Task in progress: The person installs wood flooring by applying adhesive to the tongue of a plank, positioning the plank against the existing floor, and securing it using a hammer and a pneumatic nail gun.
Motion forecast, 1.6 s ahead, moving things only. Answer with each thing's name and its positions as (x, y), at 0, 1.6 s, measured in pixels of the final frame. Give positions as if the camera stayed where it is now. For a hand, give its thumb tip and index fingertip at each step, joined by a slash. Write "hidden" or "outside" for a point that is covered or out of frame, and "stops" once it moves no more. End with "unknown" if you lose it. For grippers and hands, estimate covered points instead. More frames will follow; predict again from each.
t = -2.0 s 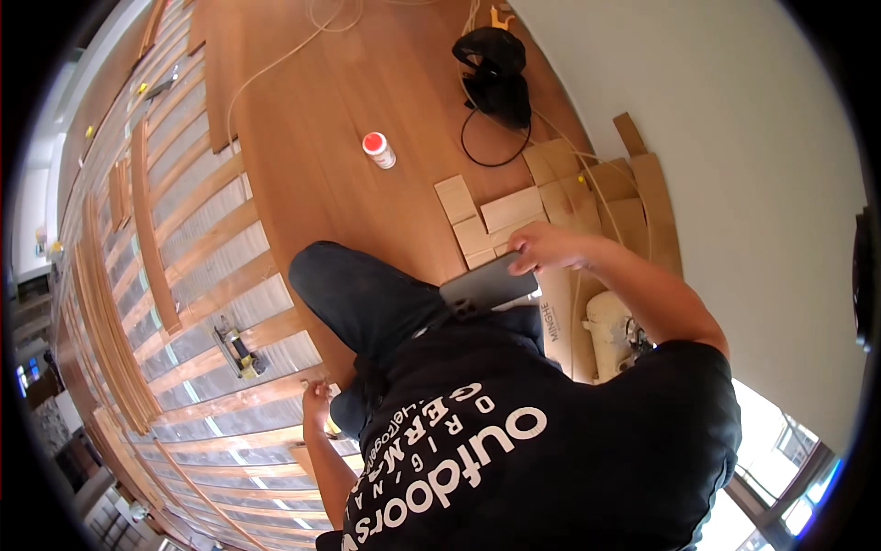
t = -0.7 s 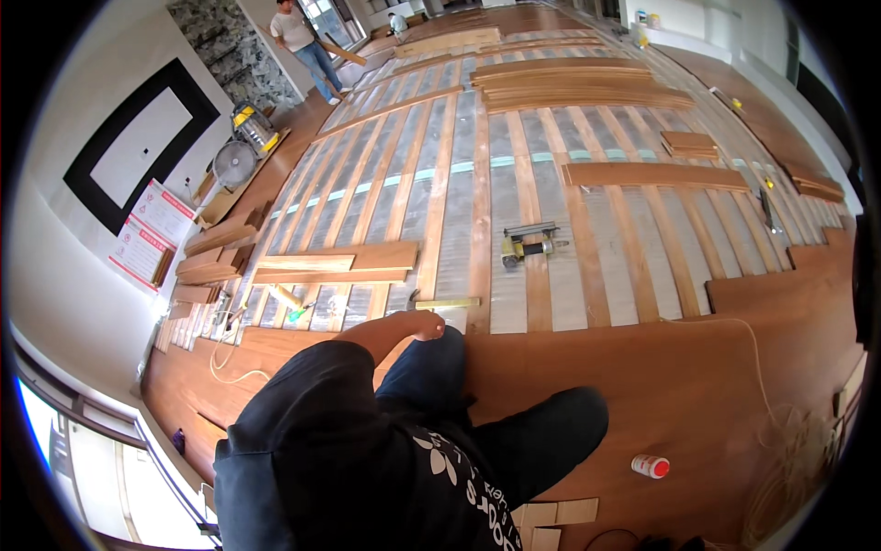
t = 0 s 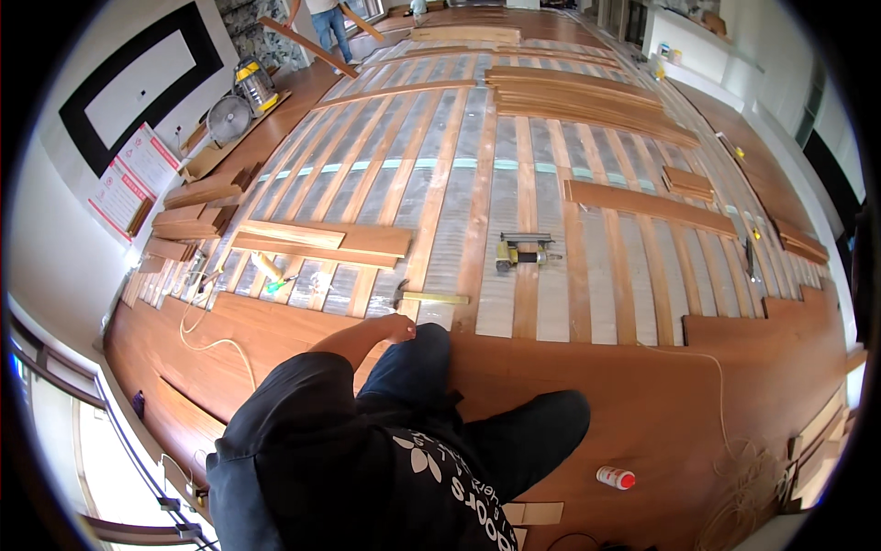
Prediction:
left hand: (413, 338)/(411, 338) (378, 392)/(382, 383)
right hand: (555, 496)/(561, 500) (566, 437)/(581, 438)

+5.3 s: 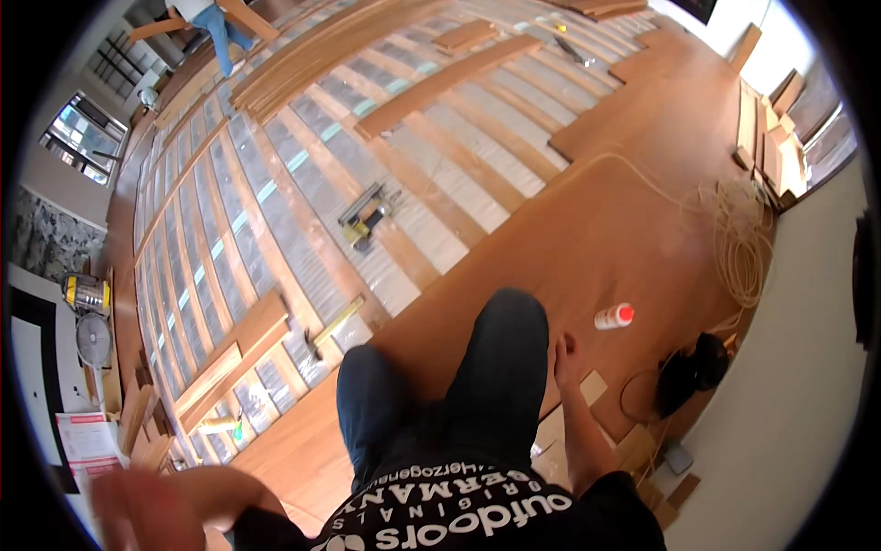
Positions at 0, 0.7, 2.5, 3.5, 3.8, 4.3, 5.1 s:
right hand: (565, 340)/(572, 334) (604, 313)/(616, 304) (520, 257)/(522, 250) (742, 55)/(741, 64) (782, 127)/(784, 143) (759, 104)/(759, 116) (787, 107)/(786, 116)

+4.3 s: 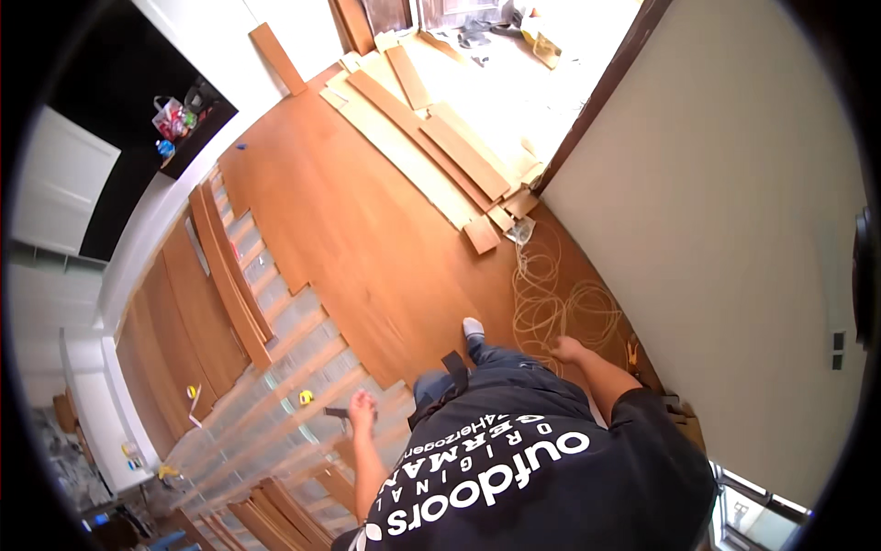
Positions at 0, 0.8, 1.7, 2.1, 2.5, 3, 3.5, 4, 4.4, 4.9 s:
large flattened cardboard sheet: (465, 113) (465, 113) (465, 113) (465, 113) (465, 113) (528, 59) (540, 68) (565, 53) stops
left hand: (369, 395)/(365, 390) (293, 177)/(292, 175) (475, 47)/(478, 50) (496, 55)/(499, 57) (481, 62)/(482, 63) (472, 73)/(479, 73) (473, 67)/(476, 70) (487, 63)/(487, 63) stops
right hand: (548, 352)/(553, 348) (529, 239)/(535, 242) (525, 131)/(530, 139) (556, 101)/(557, 102) (528, 112)/(533, 113) (547, 105)/(550, 106) (503, 104)/(507, 104) (539, 123)/(547, 130) (542, 123)/(560, 135) (551, 98)/(562, 110)

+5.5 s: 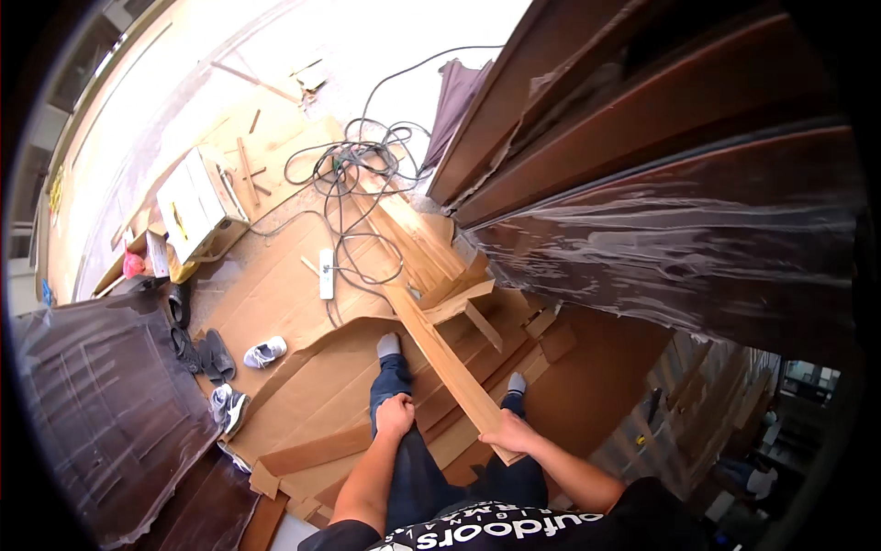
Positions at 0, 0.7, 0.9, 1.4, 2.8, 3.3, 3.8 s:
long pale wooden batten: (447, 365) (619, 528) (599, 529) (615, 507) (706, 442) (700, 448) (684, 444)
left hand: (408, 403)/(410, 403) (457, 427)/(456, 424) (535, 426)/(537, 418) (576, 363)/(572, 363) (729, 372)/(727, 363) (747, 387)/(746, 380) (716, 397)/(707, 397)
right hand: (481, 440)/(498, 416) outside/(567, 542) (539, 550)/(538, 550) (575, 519)/(561, 526) (698, 441)/(687, 444) (695, 442)/(685, 447) (702, 430)/(691, 435)

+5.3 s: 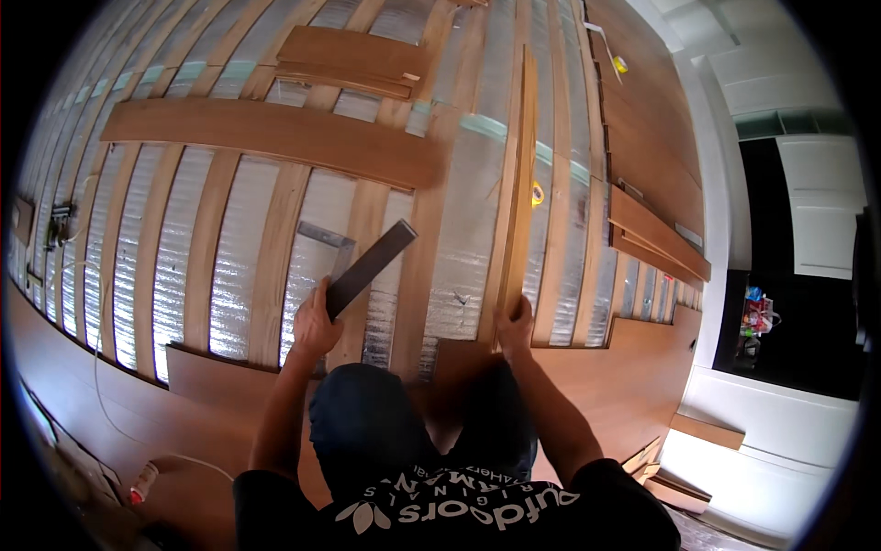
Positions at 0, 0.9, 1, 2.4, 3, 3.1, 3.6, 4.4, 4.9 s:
long pale wooden batten: (522, 193) (469, 196) (488, 215) (558, 220) stops
pale wooden batten with dark grain: (501, 214) (501, 214) (501, 214) (469, 227) (470, 218) (468, 220) (467, 224) (453, 255) (453, 255)
left hand: (333, 316)/(324, 275) (302, 319)/(288, 285) (301, 317)/(286, 283) (303, 314)/(289, 280) (301, 317)/(286, 282) (300, 317)/(286, 282) (303, 317)/(289, 283) (297, 319)/(283, 285) (459, 280)/(460, 250)
right hand: (495, 307)/(517, 293) (439, 306)/(477, 293) (465, 297)/(498, 288) (453, 271)/(476, 253) (462, 256)/(481, 247) (458, 260)/(479, 250) (444, 235)/(480, 222) (457, 251)/(474, 236) (453, 346)/(456, 337)

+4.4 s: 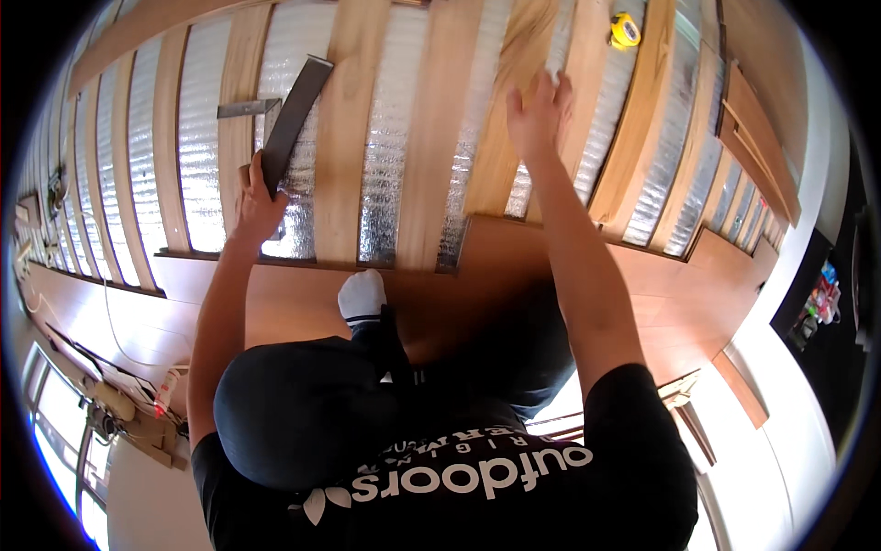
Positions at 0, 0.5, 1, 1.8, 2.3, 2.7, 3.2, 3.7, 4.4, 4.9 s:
pale wooden batten with dark grain: (509, 90) (509, 90) (500, 104) (523, 73) (536, 33) (533, 39) (535, 30) (536, 53) stops
left hand: (280, 190)/(259, 151) (512, 133)/(516, 88) (522, 129)/(532, 99) (545, 79)/(541, 38) (537, 82)/(531, 44) (528, 105)/(521, 66) (526, 109)/(518, 70) (516, 106)/(509, 66) (411, 159)/(390, 130) (425, 160)/(403, 133)
right hand: (512, 90)/(540, 71) (495, 225)/(501, 213) (503, 226)/(503, 218) (503, 216)/(507, 204) (518, 201)/(517, 190) (522, 197)/(519, 186) (529, 192)/(526, 182) (577, 185)/(620, 184) (557, 32)/(561, 30) (570, 22)/(572, 25)

